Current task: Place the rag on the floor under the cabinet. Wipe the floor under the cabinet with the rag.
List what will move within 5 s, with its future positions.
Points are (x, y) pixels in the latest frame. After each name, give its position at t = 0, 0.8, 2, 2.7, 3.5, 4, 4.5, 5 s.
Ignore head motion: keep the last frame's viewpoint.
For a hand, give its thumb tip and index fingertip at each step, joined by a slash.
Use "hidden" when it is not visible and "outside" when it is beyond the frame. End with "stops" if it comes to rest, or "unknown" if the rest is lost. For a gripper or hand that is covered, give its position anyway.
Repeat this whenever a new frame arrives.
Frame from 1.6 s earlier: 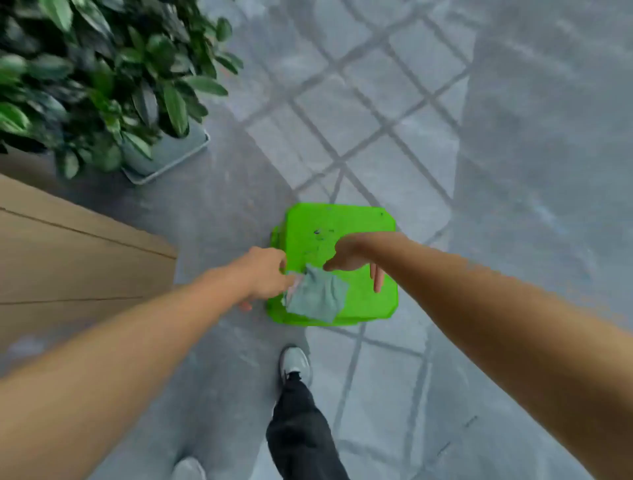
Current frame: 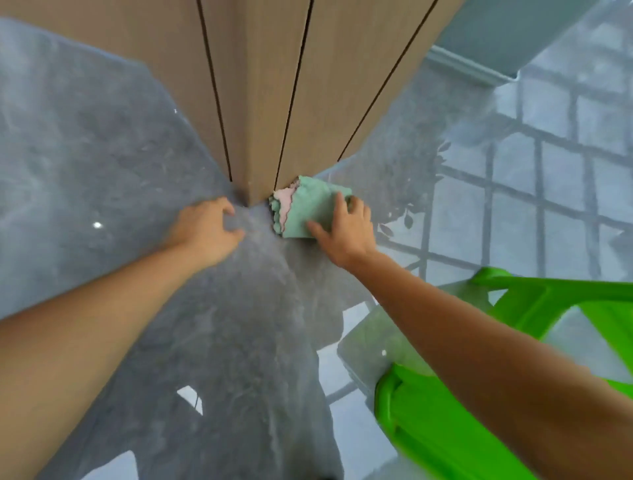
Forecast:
green and pink rag: (309, 208) (338, 183) (272, 228) (260, 224) (129, 106) (166, 176) (144, 131) (116, 83)
left hand: (246, 232)/(231, 216) (233, 269)/(153, 242) (234, 269)/(153, 236) (161, 255)/(93, 219) (157, 256)/(97, 223) (160, 255)/(101, 222) (160, 254)/(104, 222) (159, 256)/(97, 222)
right hand: (312, 219)/(341, 194) (338, 200)/(345, 169) (282, 254)/(287, 204) (226, 282)/(252, 219) (80, 139)/(98, 94) (144, 228)/(145, 174) (110, 173)/(124, 122) (60, 111)/(87, 69)

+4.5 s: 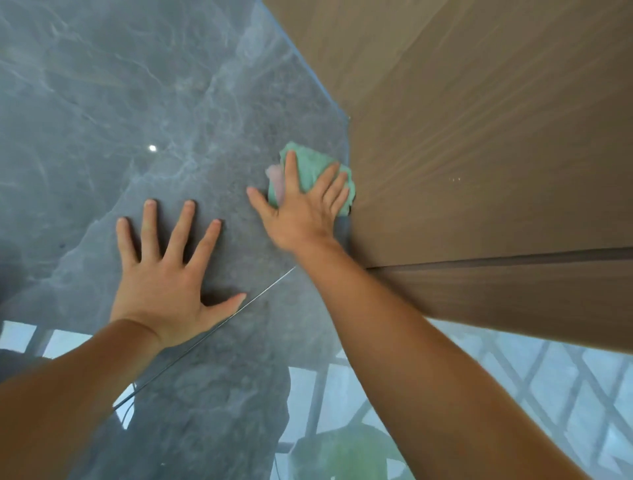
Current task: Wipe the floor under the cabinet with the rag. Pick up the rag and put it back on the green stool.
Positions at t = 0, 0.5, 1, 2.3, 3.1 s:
green and pink rag: (311, 178) (311, 115) (313, 162) (352, 341) hidden
left hand: (240, 294)/(211, 225) (237, 293)/(207, 223) (241, 292)/(209, 221) (359, 366)/(334, 332) unknown
right hand: (253, 190)/(295, 154) (252, 108)/(296, 87) (256, 151)/(310, 140) (365, 366)/(370, 323) unknown

